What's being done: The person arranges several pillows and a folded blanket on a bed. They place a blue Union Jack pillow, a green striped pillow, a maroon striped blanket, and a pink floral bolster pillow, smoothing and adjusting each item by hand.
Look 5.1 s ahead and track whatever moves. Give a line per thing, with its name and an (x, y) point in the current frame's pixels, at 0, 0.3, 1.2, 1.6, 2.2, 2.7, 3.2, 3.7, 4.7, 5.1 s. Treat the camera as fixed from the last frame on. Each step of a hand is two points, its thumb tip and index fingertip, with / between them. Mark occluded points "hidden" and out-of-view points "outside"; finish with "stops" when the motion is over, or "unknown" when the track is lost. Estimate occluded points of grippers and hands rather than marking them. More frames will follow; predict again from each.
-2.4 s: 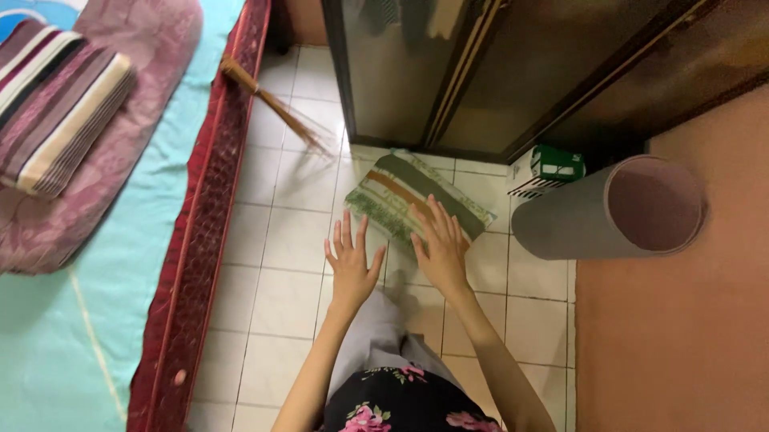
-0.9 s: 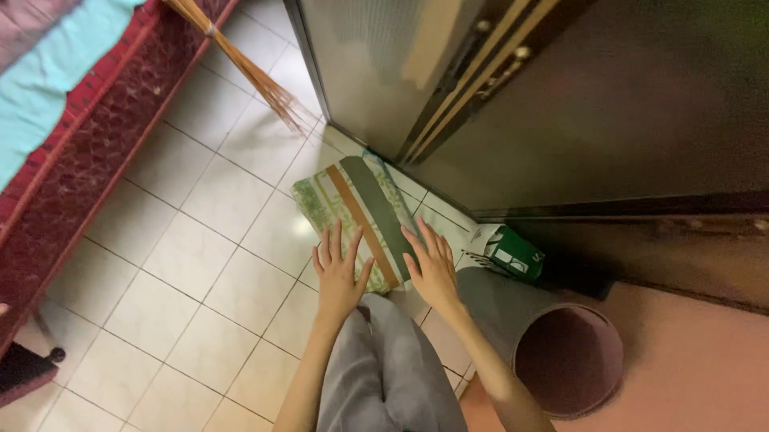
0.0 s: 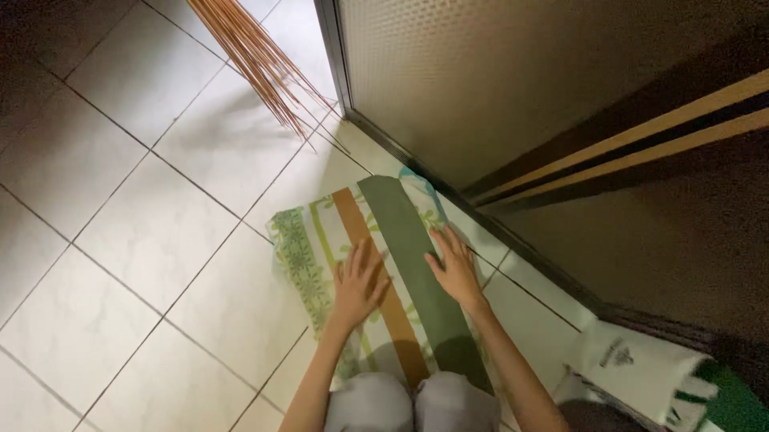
green striped leaf-print pillow: (379, 294) (379, 294) (379, 294) (377, 306) (367, 284) (316, 350) hidden hidden outside hidden
left hand: (390, 279)/(387, 252) (400, 279)/(391, 252) (340, 261)/(311, 253) (309, 262)/(297, 278) (279, 237)/(287, 258) outside/(105, 246) unknown
right hand: (426, 254)/(430, 229) (412, 268)/(425, 236) (410, 262)/(439, 232) (405, 267)/(422, 245) (430, 236)/(445, 229) (485, 236)/(501, 231) unknown

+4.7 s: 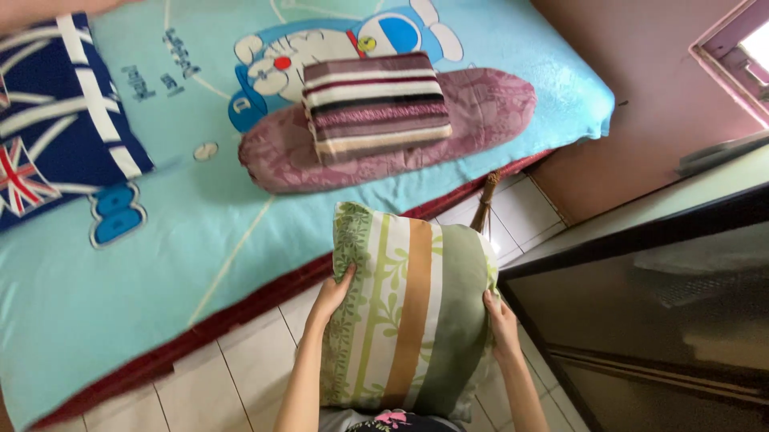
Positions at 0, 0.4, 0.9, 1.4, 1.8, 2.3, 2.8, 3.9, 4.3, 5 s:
green striped leaf-print pillow: (411, 314) (318, 280) (237, 285) (193, 278) (193, 249) (193, 246) (193, 246) (193, 246) (193, 246) (145, 163)
left hand: (354, 266)/(354, 271) (243, 235)/(249, 257) (149, 245)/(136, 278) (81, 225)/(88, 264) (118, 193)/(94, 179) (180, 181)/(179, 159) (142, 191)/(143, 178) (141, 248)/(130, 230) (154, 263)/(145, 243) (71, 175)/(93, 170)
right hand: (486, 293)/(478, 298) (377, 254)/(382, 260) (272, 247)/(286, 250) (224, 233)/(249, 230) (212, 214)/(227, 196) (186, 183)/(182, 156) (241, 184)/(248, 162) (224, 247)/(239, 228) (254, 245)/(280, 240) (73, 157)/(102, 162)

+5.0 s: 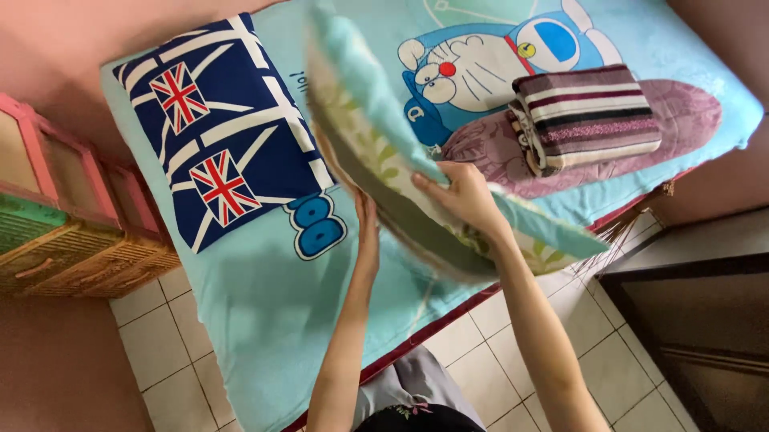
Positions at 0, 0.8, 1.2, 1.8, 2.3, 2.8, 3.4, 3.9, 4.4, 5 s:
green striped leaf-print pillow: (408, 180) (382, 246) (382, 246) (382, 246) (377, 246) (392, 246) (383, 245) (382, 240) (389, 254) (395, 258)
left hand: (370, 196)/(355, 187) (232, 294)/(257, 293) (263, 293)/(269, 294) (257, 302)/(260, 301) (263, 274)/(280, 301) (307, 254)/(305, 286) (319, 223)/(305, 232) (309, 291)/(322, 310) (333, 338)/(321, 335) (418, 357)/(407, 356)
right hand: (418, 182)/(432, 186) (389, 270)/(385, 270) (372, 208)/(366, 201) (340, 157)/(351, 162) (347, 156)/(368, 170) (420, 190)/(429, 192) (448, 233)/(454, 236) (462, 258)/(460, 259) (478, 298)/(481, 289) (438, 352)/(445, 347)

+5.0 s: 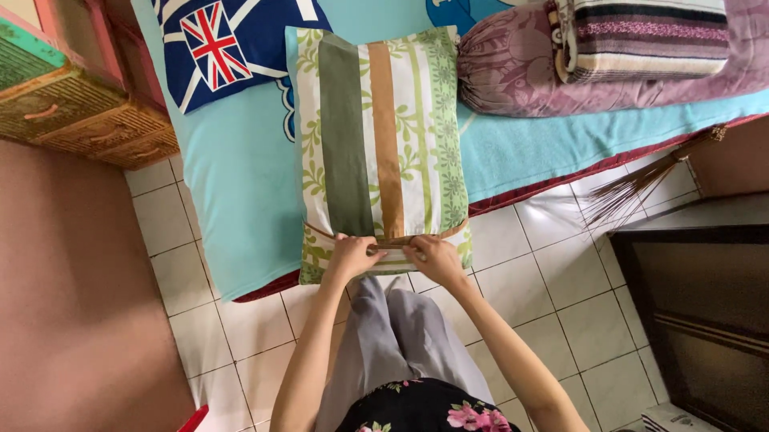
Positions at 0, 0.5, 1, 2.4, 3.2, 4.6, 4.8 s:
left hand: (384, 254)/(375, 253) (389, 236)/(388, 234) (373, 232)/(359, 234) (293, 242)/(273, 234) (306, 167)/(288, 168) (306, 88)/(301, 78) (296, 79)/(284, 73)
right hand: (404, 251)/(413, 250) (409, 240)/(413, 234) (426, 227)/(439, 224) (477, 218)/(492, 206) (465, 159)/(474, 152) (447, 60)/(454, 59) (431, 64)/(444, 48)

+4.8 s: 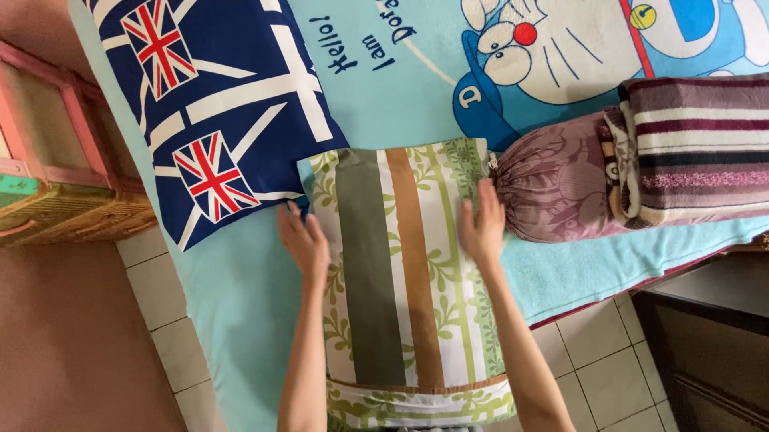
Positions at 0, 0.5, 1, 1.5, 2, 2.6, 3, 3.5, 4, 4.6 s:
green striped leaf-print pillow: (406, 282) (406, 282) (406, 282) (406, 282) (406, 282) (406, 282) (406, 282) (402, 278) (488, 286) (396, 257)
left hand: (310, 215)/(294, 204) (338, 249)/(324, 230) (399, 323)/(394, 300) (354, 356)/(341, 342) (345, 358)/(332, 338) (430, 267)/(434, 243) (459, 215)/(474, 208) (473, 209)/(472, 208) (429, 140)/(428, 146) (292, 278)/(290, 271)
right hand: (465, 200)/(479, 178) (477, 264)/(486, 242) (420, 328)/(418, 302) (493, 342)/(506, 324) (482, 341)/(497, 316) (483, 312)/(482, 309) (488, 318)/(483, 326) (479, 318)/(472, 329) (543, 298)/(549, 305) (395, 362)/(399, 346)

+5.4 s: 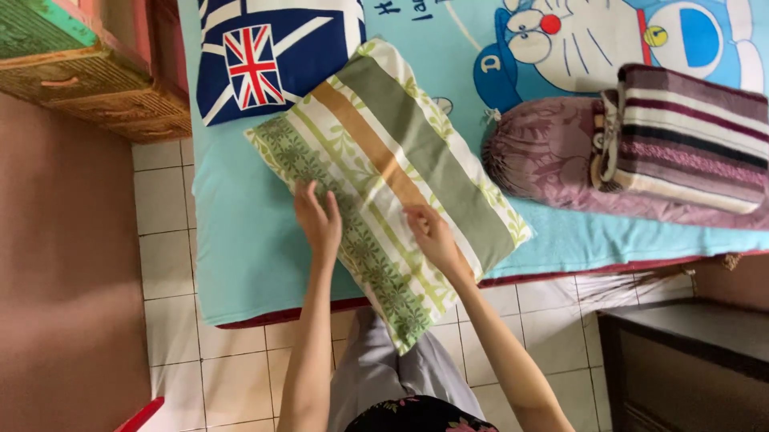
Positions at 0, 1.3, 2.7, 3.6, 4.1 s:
left hand: (327, 191)/(314, 181) (258, 161)/(261, 164) (407, 195)/(394, 174) (408, 238)/(392, 220) (326, 227)/(318, 226)
right hand: (408, 219)/(403, 209) (419, 78)/(421, 89) (468, 218)/(476, 196) (453, 234)/(457, 210) (466, 181)/(473, 164)

